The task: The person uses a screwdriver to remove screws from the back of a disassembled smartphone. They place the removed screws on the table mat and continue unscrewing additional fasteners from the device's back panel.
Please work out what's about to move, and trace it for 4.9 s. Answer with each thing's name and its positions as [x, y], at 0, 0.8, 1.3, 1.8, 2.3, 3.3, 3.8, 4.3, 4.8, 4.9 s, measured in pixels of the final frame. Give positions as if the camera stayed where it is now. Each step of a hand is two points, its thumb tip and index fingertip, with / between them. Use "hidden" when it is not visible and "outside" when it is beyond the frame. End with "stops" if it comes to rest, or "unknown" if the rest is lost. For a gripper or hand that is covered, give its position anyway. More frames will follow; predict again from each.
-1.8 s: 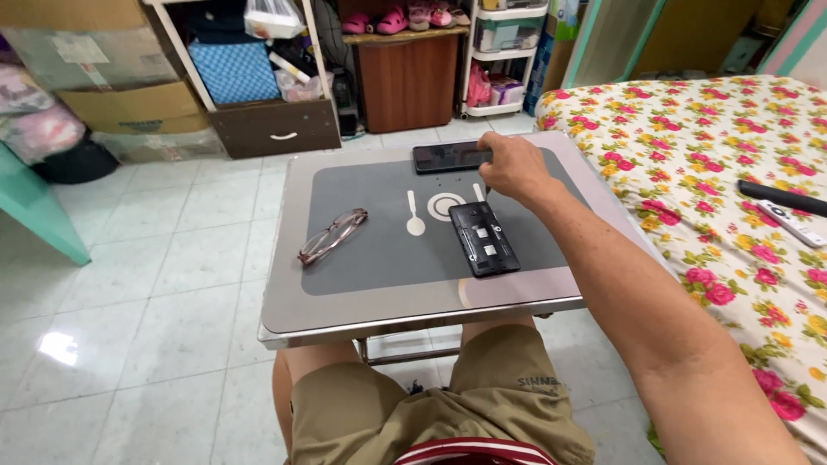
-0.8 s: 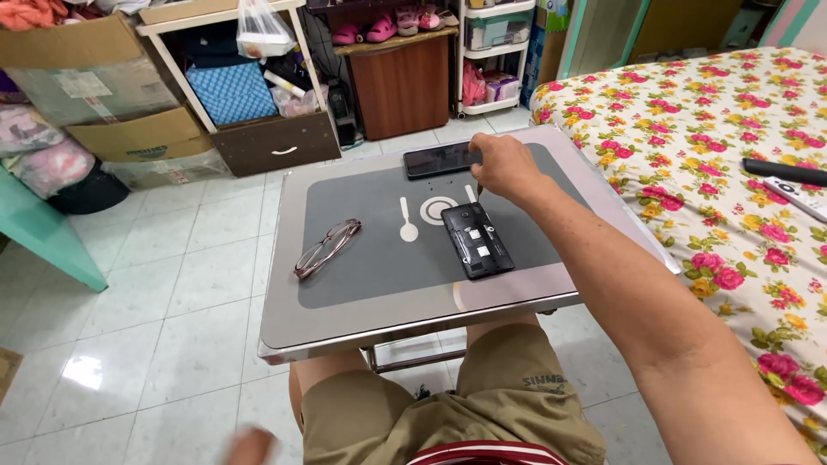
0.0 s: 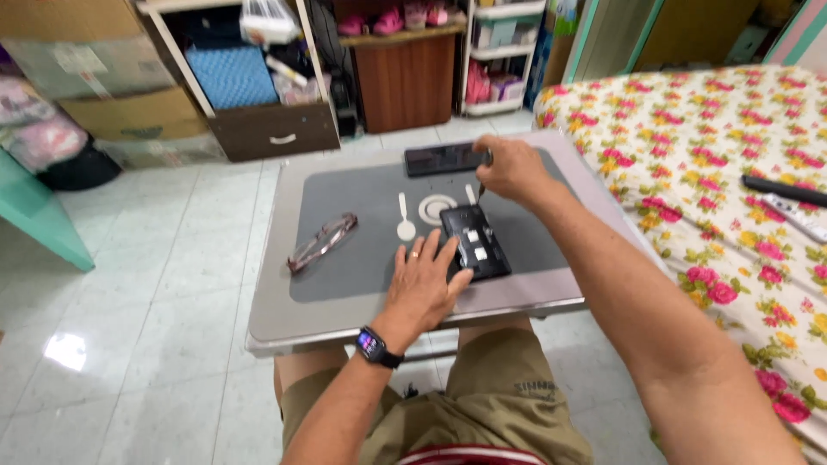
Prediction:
left hand: [467, 275]/[455, 243] [468, 280]/[463, 247] [466, 280]/[463, 249] [468, 282]/[463, 249] [468, 282]/[462, 249] [471, 282]/[463, 252] [471, 281]/[463, 252] [467, 284]/[460, 252] [457, 276]/[458, 255] [460, 251]/[460, 227]

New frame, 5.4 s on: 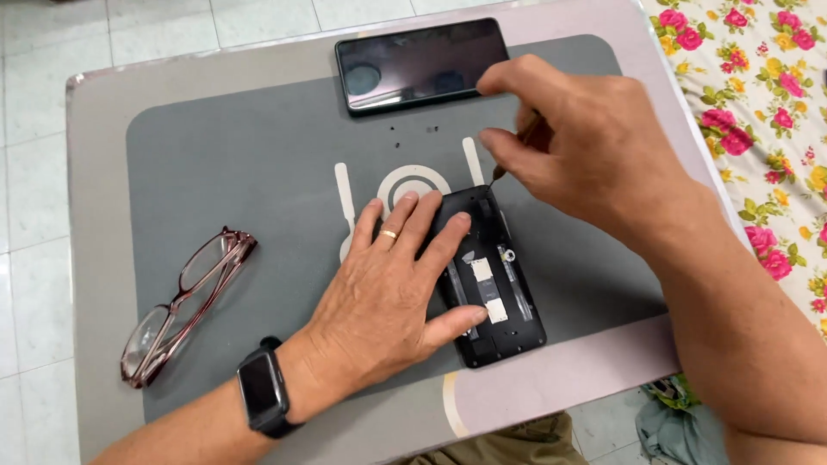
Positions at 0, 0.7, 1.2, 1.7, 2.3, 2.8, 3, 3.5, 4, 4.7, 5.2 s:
gold precision screwdriver: [519, 145] [528, 152] [527, 156] [529, 152] [534, 145] [533, 147] [538, 143] [534, 150] stops
right hand: [496, 130]/[489, 92] [506, 144]/[500, 116] [522, 152]/[484, 121] [506, 141]/[500, 118] [517, 140]/[494, 117] [534, 146]/[493, 109] [522, 126]/[505, 101] [523, 142]/[502, 111] [522, 144]/[499, 116] [517, 150]/[494, 111] [512, 146]/[500, 108]

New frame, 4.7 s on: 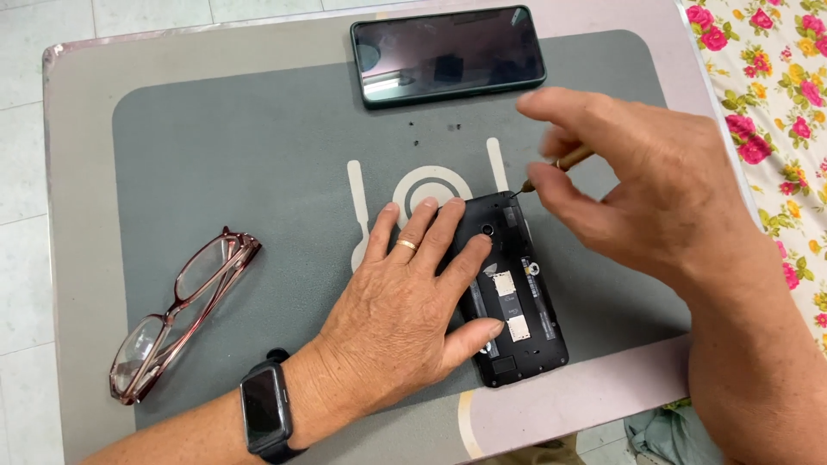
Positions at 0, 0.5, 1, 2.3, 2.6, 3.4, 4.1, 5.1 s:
left hand: [495, 328]/[482, 241] [495, 328]/[481, 241] [494, 327]/[482, 240] [495, 327]/[481, 241] [495, 326]/[481, 241] [495, 326]/[481, 239] [495, 326]/[481, 240] [494, 349]/[508, 293]

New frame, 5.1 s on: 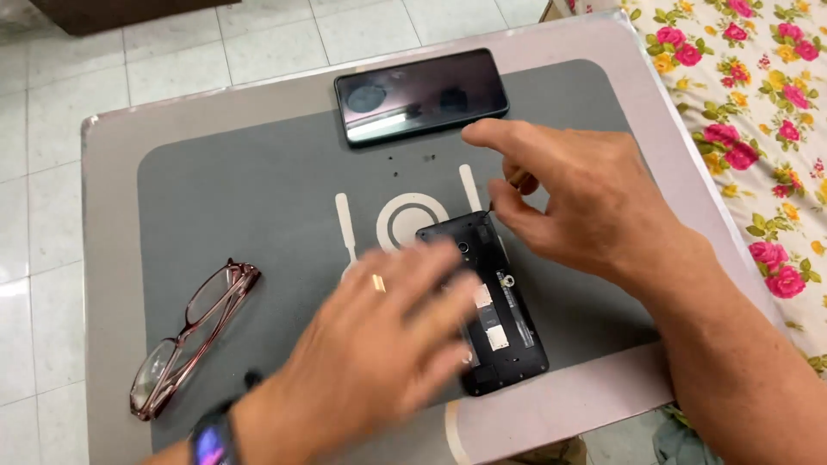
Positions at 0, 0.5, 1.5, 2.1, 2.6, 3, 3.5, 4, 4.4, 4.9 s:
left hand: [470, 357]/[479, 303] [453, 333]/[449, 263] stops
right hand: [506, 180]/[473, 145] [506, 183]/[477, 144] [492, 184]/[482, 149] [509, 182]/[478, 152] [495, 183]/[478, 149] [497, 185]/[487, 145] [506, 186]/[483, 147] [487, 187]/[468, 157] [489, 186]/[471, 149] [500, 191]/[483, 148]

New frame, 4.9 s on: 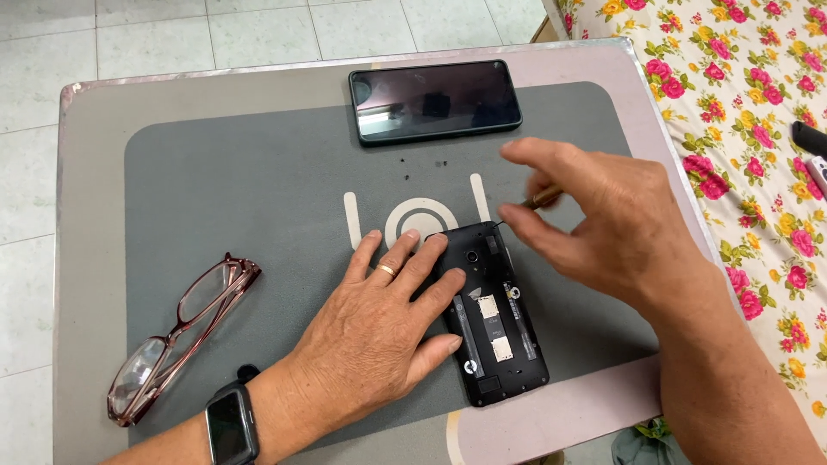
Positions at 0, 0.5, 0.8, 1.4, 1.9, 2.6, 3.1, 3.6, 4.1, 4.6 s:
gold precision screwdriver: [538, 201] [535, 208] [534, 205] [542, 198] [534, 205] [536, 204] [536, 203] [538, 197] [567, 178] [535, 133]
tiny black screw: hidden hidden hidden hidden hidden hidden hidden hidden [498, 211] [459, 152]
left hand: [456, 343]/[458, 275] [456, 343]/[458, 275] [456, 344]/[459, 275] [456, 343]/[458, 275] [456, 344]/[458, 275] [456, 342]/[457, 275] [457, 343]/[457, 275] [456, 342]/[457, 274] [459, 354]/[463, 281] [439, 270]/[446, 239]
right hand: [517, 202]/[509, 159] [510, 200]/[503, 172] [520, 200]/[496, 167] [530, 195]/[512, 156] [514, 185]/[509, 163] [520, 192]/[507, 162] [522, 191]/[509, 158] [518, 197]/[509, 137] [553, 170]/[555, 101] [535, 123]/[551, 73]

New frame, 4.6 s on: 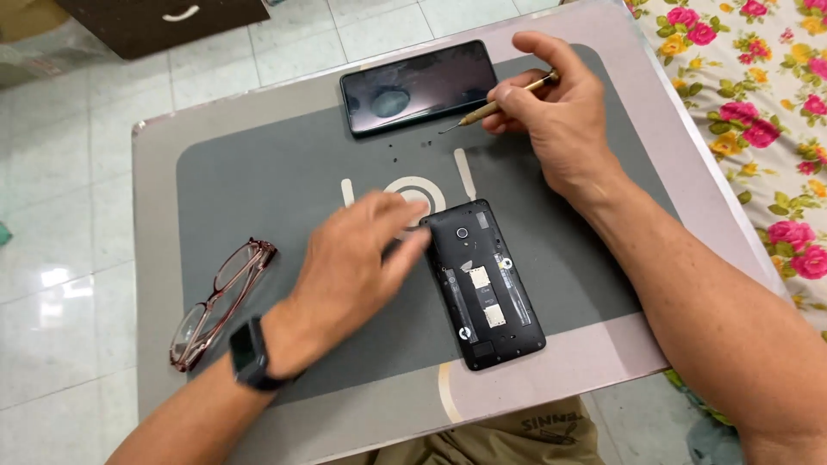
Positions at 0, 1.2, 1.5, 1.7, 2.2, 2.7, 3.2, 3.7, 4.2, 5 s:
gold precision screwdriver: [504, 102] [522, 92] [521, 95] [519, 94] [515, 97] [517, 96] [516, 94] [512, 101] [517, 102] [592, 148]
black phone with back cover off: [482, 284] [482, 284] [482, 284] [482, 284] [482, 284] [482, 284] [482, 284] [482, 282] [481, 267] [476, 264]
left hand: [422, 237]/[425, 208] [446, 128]/[410, 132] [444, 121]/[409, 114] [417, 95]/[419, 103] [428, 127]/[421, 143] [407, 109]/[399, 139] [394, 128]/[382, 156] [484, 362]/[448, 276] [490, 355]/[460, 295] [446, 328]/[456, 315]
right hand: [500, 92]/[511, 43] [524, 73]/[531, 37] [521, 78]/[525, 39] [520, 76]/[523, 42] [519, 73]/[523, 46] [518, 73]/[523, 45] [508, 89]/[521, 42] [528, 87]/[541, 95] [541, 96]/[549, 107] [560, 125]/[579, 105]

